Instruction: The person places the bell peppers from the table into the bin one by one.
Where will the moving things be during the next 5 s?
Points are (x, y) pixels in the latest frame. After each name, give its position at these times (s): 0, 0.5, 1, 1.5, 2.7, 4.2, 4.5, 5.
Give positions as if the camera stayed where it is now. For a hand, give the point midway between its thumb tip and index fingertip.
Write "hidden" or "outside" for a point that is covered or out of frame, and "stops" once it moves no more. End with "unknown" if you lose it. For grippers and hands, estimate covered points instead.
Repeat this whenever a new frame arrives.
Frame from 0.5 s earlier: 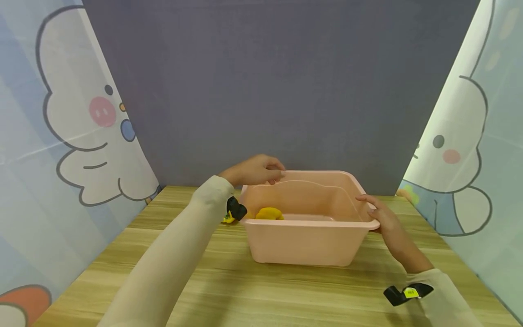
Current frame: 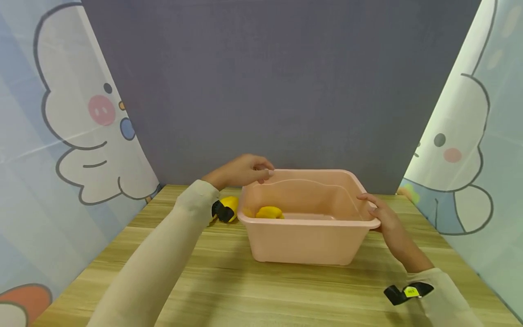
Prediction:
left hand: (273, 174) (254, 174) (238, 174) (228, 182) (221, 196) (234, 208) stops

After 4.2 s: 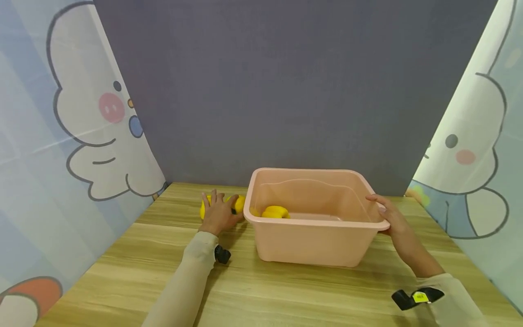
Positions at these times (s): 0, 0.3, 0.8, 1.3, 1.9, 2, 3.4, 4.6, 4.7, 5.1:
yellow bell pepper: (238, 205) (237, 205) (238, 206) (238, 205) (238, 201) (238, 200) (234, 192) (233, 189) stops
left hand: (240, 206) (241, 208) (240, 209) (240, 206) (241, 201) (241, 200) (231, 189) (229, 185) (228, 184) (225, 182)

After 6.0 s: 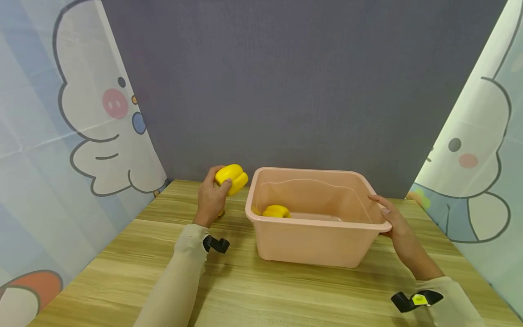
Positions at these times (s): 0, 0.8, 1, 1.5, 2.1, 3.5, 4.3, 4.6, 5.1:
yellow bell pepper: (231, 180) (234, 177) (235, 177) (239, 176) (246, 177) (265, 185) (269, 184) (270, 188) (272, 187)
left hand: (225, 174) (228, 172) (229, 172) (233, 171) (240, 171) (260, 179) (267, 178) (271, 180) (273, 179)

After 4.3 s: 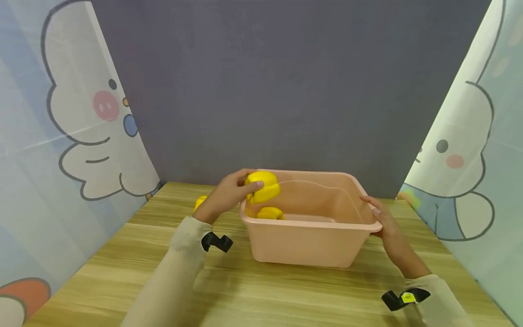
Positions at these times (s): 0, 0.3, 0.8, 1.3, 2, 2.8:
yellow bell pepper: (262, 186) (264, 189) (266, 189) (272, 191) (282, 191) (296, 182)
left hand: (261, 180) (265, 182) (267, 181) (274, 184) (288, 183) (303, 177)

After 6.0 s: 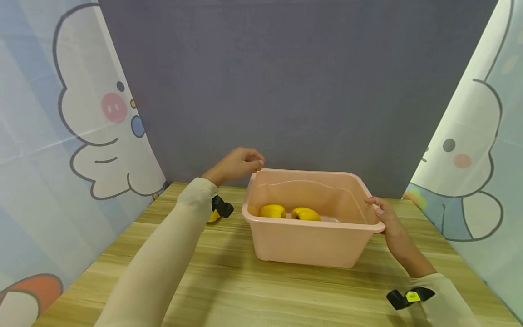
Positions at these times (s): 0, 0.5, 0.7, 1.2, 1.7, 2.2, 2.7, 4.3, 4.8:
left hand: (263, 163) (255, 169) (252, 171) (242, 175) (233, 189) (231, 195) (229, 197) (217, 199) (211, 201)

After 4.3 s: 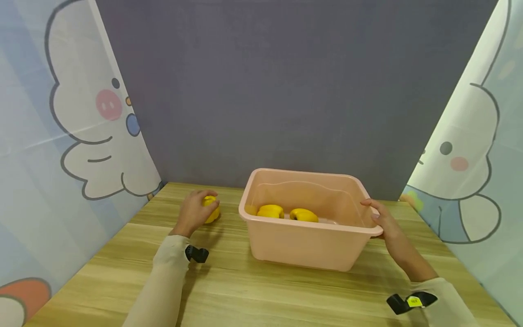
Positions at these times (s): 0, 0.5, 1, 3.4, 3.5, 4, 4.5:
left hand: (214, 200) (208, 202) (207, 205) (199, 205) (197, 205) (194, 205) (192, 204)

